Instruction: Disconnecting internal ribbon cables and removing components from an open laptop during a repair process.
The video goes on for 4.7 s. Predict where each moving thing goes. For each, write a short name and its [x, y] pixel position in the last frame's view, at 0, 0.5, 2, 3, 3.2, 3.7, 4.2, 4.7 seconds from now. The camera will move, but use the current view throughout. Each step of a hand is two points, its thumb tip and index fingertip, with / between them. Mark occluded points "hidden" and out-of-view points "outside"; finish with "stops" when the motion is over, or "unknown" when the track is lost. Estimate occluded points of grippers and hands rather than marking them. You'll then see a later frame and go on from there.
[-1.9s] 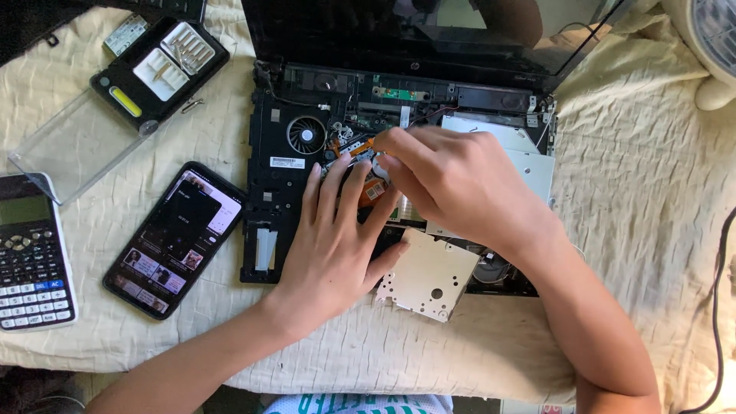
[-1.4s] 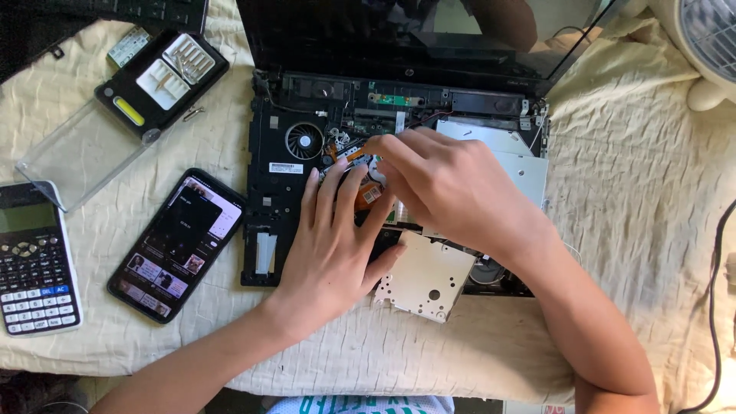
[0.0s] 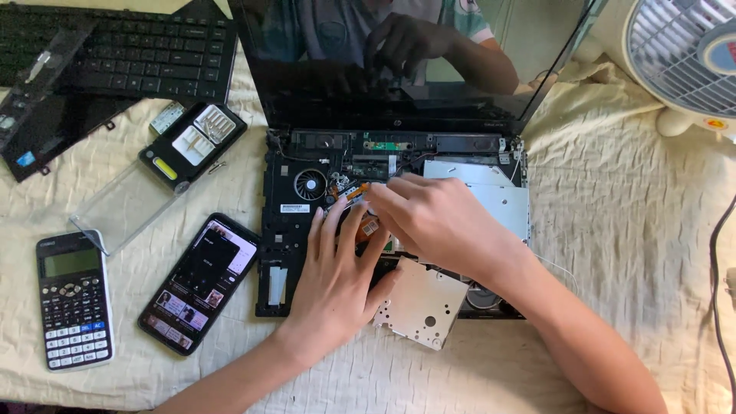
right hand: [373, 208]/[386, 210] [363, 217]/[382, 211] [407, 217]/[417, 216] [384, 215]/[401, 209] [390, 217]/[379, 206] [380, 211]/[396, 206] [394, 216]/[390, 216] [388, 213]/[409, 217]

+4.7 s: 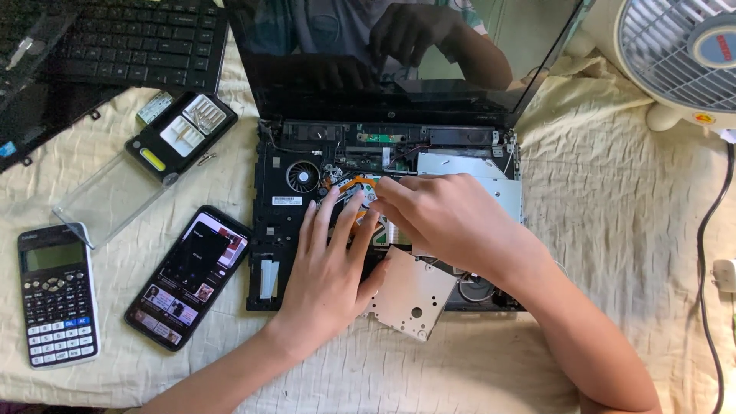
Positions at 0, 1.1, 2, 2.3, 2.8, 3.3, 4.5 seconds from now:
right hand: [380, 205]/[401, 208] [382, 207]/[398, 208] [385, 229]/[374, 216] [385, 235]/[366, 214] [384, 239]/[379, 230] [377, 242]/[376, 233] [388, 250]/[374, 237]

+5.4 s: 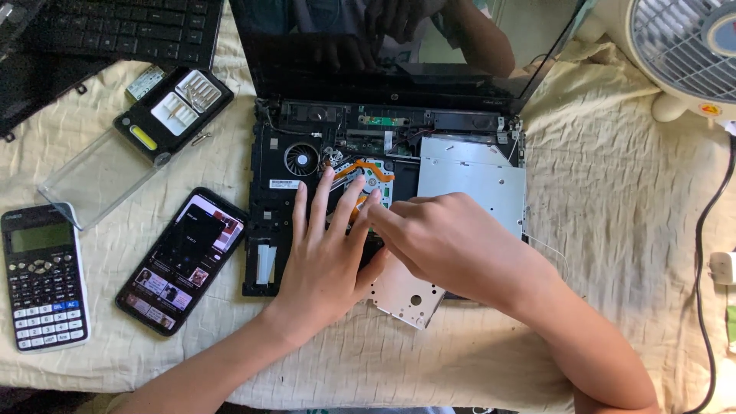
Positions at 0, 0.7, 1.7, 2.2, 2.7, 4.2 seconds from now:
right hand: [389, 229]/[380, 217] [396, 231]/[373, 206] [396, 235]/[374, 220] [373, 232]/[377, 231] [372, 228]/[376, 234] [402, 239]/[369, 229]

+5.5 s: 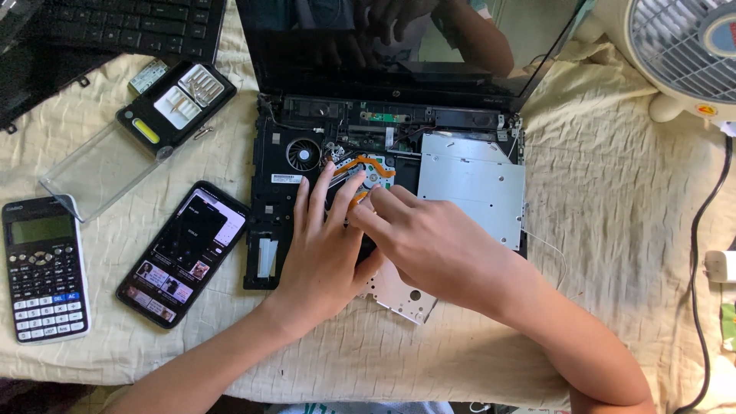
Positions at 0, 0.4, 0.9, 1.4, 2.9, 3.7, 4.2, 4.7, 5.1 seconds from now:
small white-handled screwdriver: hidden hidden hidden hidden hidden [433, 156] [435, 144] [403, 150] [384, 163]
left hand: [392, 243]/[376, 196] [391, 244]/[379, 188] [390, 242]/[376, 194] [391, 243]/[375, 193] [393, 242]/[378, 190] [393, 241]/[380, 186] [385, 238]/[361, 171] [347, 197]/[338, 172] [341, 189]/[333, 164]
right hand: [411, 235]/[369, 222] [395, 231]/[370, 226] [405, 228]/[375, 224] [404, 226]/[374, 222] [404, 230]/[373, 223] [421, 163]/[422, 158] [420, 146]/[430, 144] [383, 143]/[395, 153] [368, 161]/[380, 160]

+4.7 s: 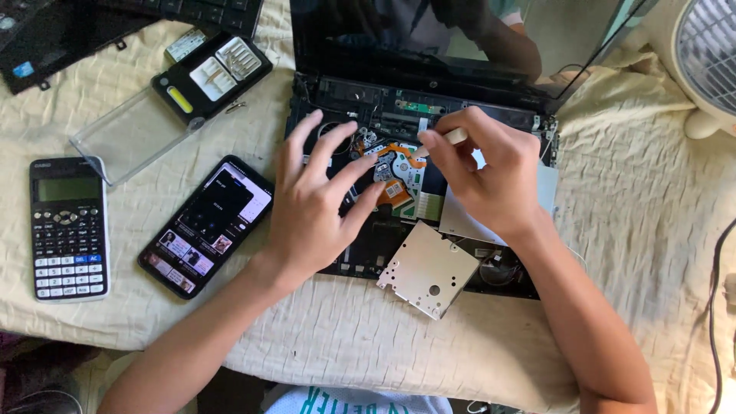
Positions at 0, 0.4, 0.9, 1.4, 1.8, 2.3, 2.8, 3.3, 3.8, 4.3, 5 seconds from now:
small white-handled screwdriver: [446, 140] [422, 153] [427, 141] [423, 143] [420, 145] [419, 147] [422, 149] [420, 153] [420, 148] [414, 155] [410, 157]
left hand: [384, 183]/[374, 157] [374, 176]/[368, 149] [379, 178]/[379, 151] [393, 194]/[392, 169] [400, 204]/[397, 166] [397, 200]/[397, 167] [397, 199]/[395, 167] [398, 199]/[397, 166] [391, 193]/[394, 166] [384, 192]/[394, 166] [383, 192]/[390, 172]
right hand: [427, 132]/[437, 143] [407, 149]/[417, 149] [416, 136]/[425, 138] [413, 138]/[419, 140] [410, 140]/[412, 120] [406, 142]/[406, 125] [409, 138]/[409, 132] [397, 150]/[405, 134] [411, 144]/[407, 125] [399, 151]/[401, 140] [396, 155]/[400, 145]

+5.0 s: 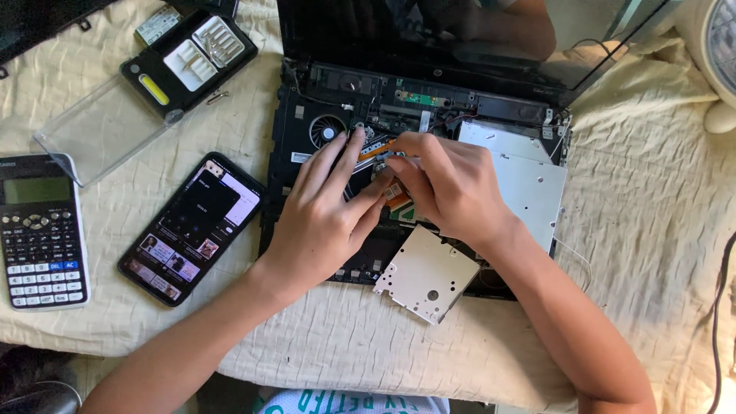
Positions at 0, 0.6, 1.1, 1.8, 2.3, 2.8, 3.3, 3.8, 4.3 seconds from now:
left hand: [380, 196]/[387, 175] [380, 196]/[391, 168] [381, 196]/[391, 170] [381, 197]/[390, 169] [382, 196]/[388, 171] [384, 200]/[380, 184] [385, 196]/[372, 161] [385, 194]/[376, 163] [385, 194]/[375, 169]
right hand: [395, 160]/[399, 148] [406, 152]/[405, 134] [405, 156]/[401, 150] [402, 156]/[393, 142] [399, 150]/[400, 137] [403, 150]/[399, 144] [394, 158]/[394, 147] stops

